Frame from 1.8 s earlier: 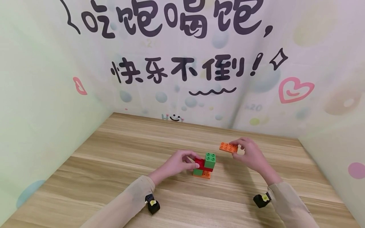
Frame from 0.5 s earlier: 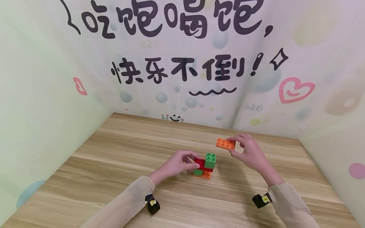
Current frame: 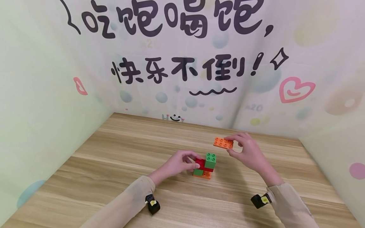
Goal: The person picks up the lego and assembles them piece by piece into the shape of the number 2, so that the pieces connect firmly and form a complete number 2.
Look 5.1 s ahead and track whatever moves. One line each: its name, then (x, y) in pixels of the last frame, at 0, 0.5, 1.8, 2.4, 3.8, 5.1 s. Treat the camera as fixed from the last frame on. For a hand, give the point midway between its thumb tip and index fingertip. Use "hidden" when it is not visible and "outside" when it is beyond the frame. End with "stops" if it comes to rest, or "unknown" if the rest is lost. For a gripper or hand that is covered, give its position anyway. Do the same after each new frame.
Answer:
flat orange lego plate: (224, 143) (219, 143) (212, 146) (211, 147) hidden (207, 155)
right hand: (225, 145) (221, 145) (214, 147) (212, 149) unknown

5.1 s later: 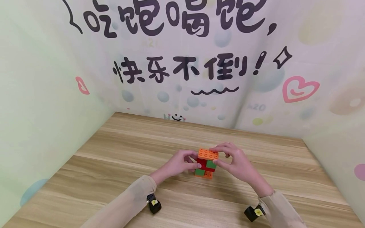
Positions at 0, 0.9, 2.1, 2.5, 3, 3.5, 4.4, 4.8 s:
flat orange lego plate: (208, 155) (208, 155) (208, 155) (208, 156) (208, 155) (208, 152) (208, 145) (208, 143)
green, red and orange lego stack: (206, 167) hidden (206, 167) (206, 167) (206, 167) (206, 165) (206, 161) (207, 159)

